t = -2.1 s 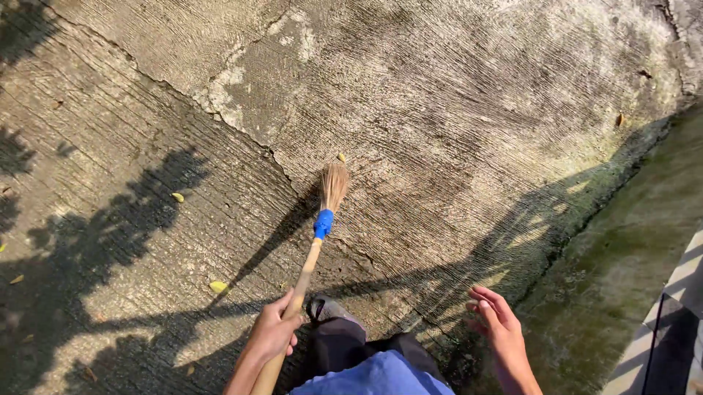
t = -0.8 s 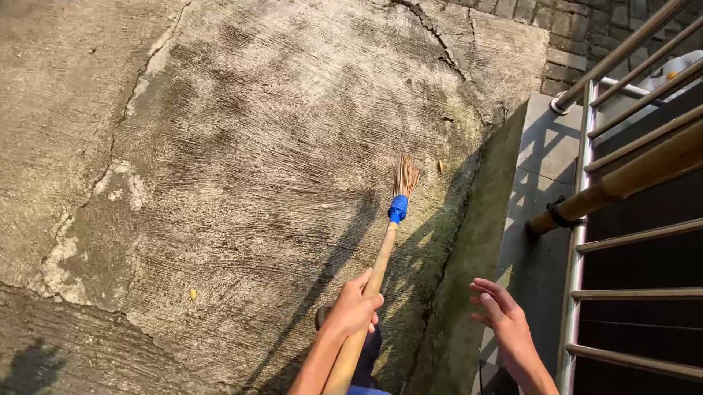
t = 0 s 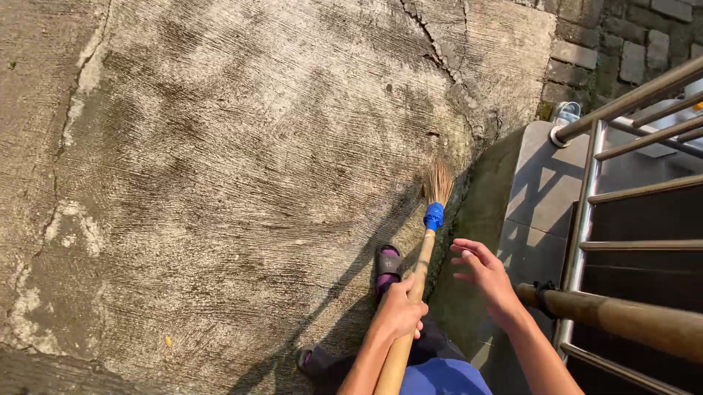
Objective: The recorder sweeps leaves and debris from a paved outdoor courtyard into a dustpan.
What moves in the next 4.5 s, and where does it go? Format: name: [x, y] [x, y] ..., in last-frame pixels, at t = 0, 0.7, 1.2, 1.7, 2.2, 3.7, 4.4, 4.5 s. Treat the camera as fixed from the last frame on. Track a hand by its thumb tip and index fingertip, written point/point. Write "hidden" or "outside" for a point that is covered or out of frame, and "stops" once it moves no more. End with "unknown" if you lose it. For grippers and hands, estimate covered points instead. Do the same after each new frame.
stick broom with wooden handle and blue binding: [424, 259] [401, 189] [421, 169] [442, 142] [368, 180] [412, 185] [410, 273] [376, 328]
left hand: [425, 308]/[412, 273] [410, 253]/[395, 219] [426, 214]/[407, 191] [448, 194]/[428, 171] [381, 226]/[355, 212] [466, 199]/[421, 207] [454, 295]/[416, 291] [426, 339]/[387, 341]
right hand: [465, 253]/[454, 244] [482, 176]/[469, 173] [522, 160]/[510, 158] [510, 127]/[497, 125] [519, 69]/[506, 70] outside [417, 80]/[409, 92] [403, 91]/[394, 102]

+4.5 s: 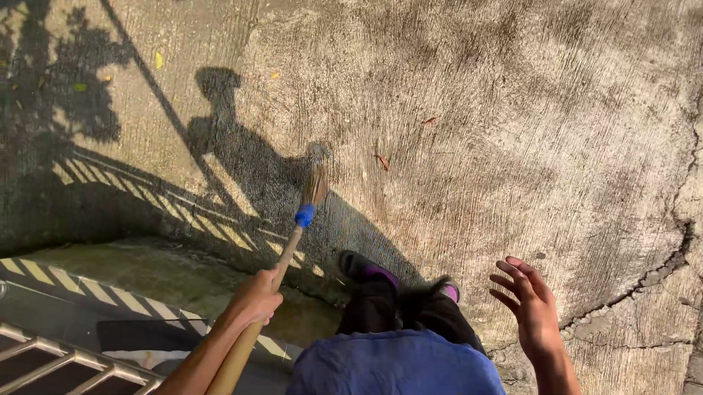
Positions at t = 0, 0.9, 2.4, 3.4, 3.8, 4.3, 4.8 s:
stick broom with wooden handle and blue binding: [288, 253] [268, 193] [96, 118] [92, 98] [234, 118] [329, 91] [211, 65]
left hand: [280, 297]/[278, 263] [249, 233]/[260, 214] [51, 151]/[74, 128] [62, 129]/[81, 107] [197, 139]/[227, 120] [311, 106]/[327, 98] [196, 90]/[200, 74]
right hand: [516, 271]/[505, 263] [403, 142]/[396, 140] [202, 202]/[211, 197] [195, 190]/[204, 184] [258, 176]/[267, 169] [344, 130]/[350, 130] [348, 81]/[348, 81]

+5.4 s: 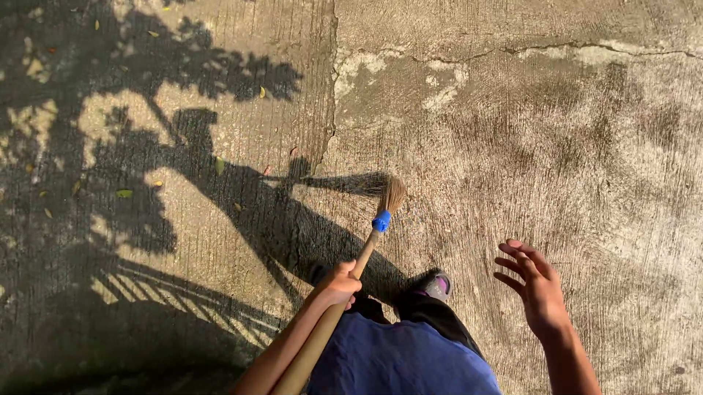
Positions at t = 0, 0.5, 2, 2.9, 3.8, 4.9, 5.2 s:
stick broom with wooden handle and blue binding: [365, 255] [239, 208] outside outside outside outside outside
left hand: [355, 287]/[354, 260] [239, 246]/[231, 220] outside outside outside outside outside
right hand: [521, 252]/[507, 243] [427, 220]/[419, 213] outside outside outside outside outside

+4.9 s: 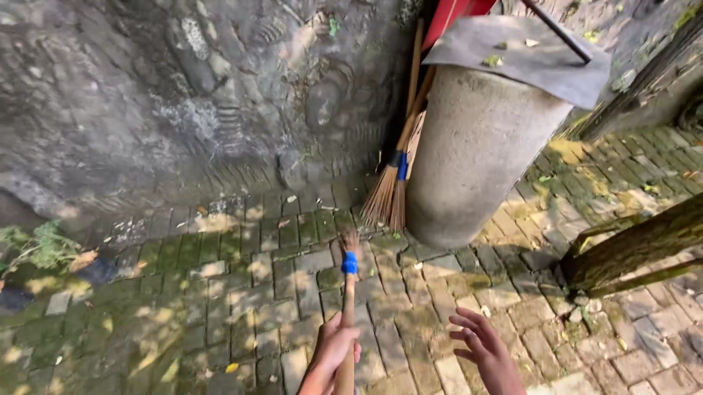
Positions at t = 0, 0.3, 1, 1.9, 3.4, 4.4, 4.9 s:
stick broom with wooden handle and blue binding: [348, 301] [367, 241] [429, 160] [415, 174] outside outside outside
red dustpan with brown handle: [467, 11] [467, 11] [467, 11] outside [212, 352] outside outside
left hand: [358, 333]/[360, 322] [382, 261]/[378, 260] [420, 152]/[422, 150] [413, 161]/[397, 158] outside outside outside
right hand: [468, 326]/[457, 312] [493, 237]/[482, 228] [553, 58]/[559, 38] [538, 35]/[551, 43] [321, 294]/[331, 289] outside outside

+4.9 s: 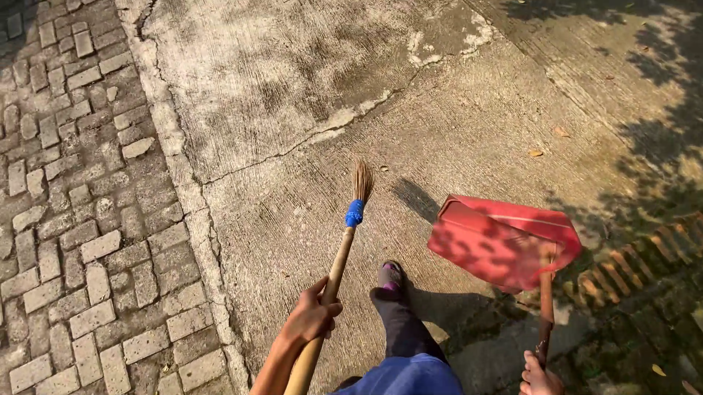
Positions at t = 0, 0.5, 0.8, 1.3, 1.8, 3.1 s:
stick broom with wooden handle and blue binding: [341, 259] [373, 133] [375, 102] [358, 83] [289, 91] [356, 31]
red dustpan with brown handle: [522, 248] [507, 206] [471, 185] [386, 199] [278, 177] [231, 114]
left hand: [343, 307]/[328, 278] [358, 159]/[363, 146] [345, 116]/[361, 112] [324, 73]/[345, 85] [265, 60]/[292, 81] [339, 2]/[360, 25]
right hand: [522, 348]/[522, 369] [481, 278]/[475, 291] [438, 226]/[443, 231] [332, 214]/[329, 216] [244, 175]/[244, 183] [207, 110]/[199, 119]

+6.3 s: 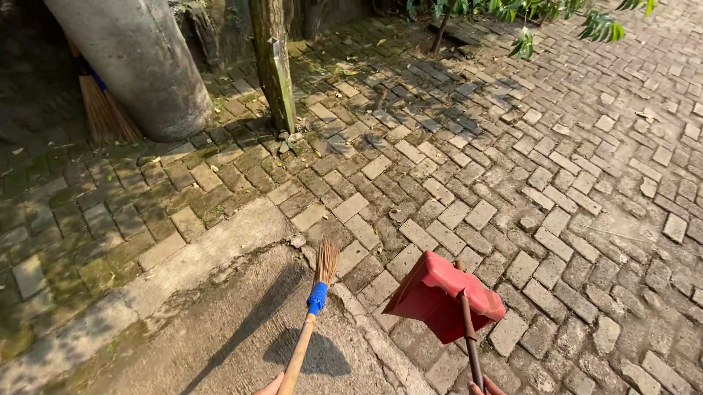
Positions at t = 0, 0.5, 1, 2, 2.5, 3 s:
stick broom with wooden handle and blue binding: hidden [400, 261] [503, 141] [682, 97] outside outside

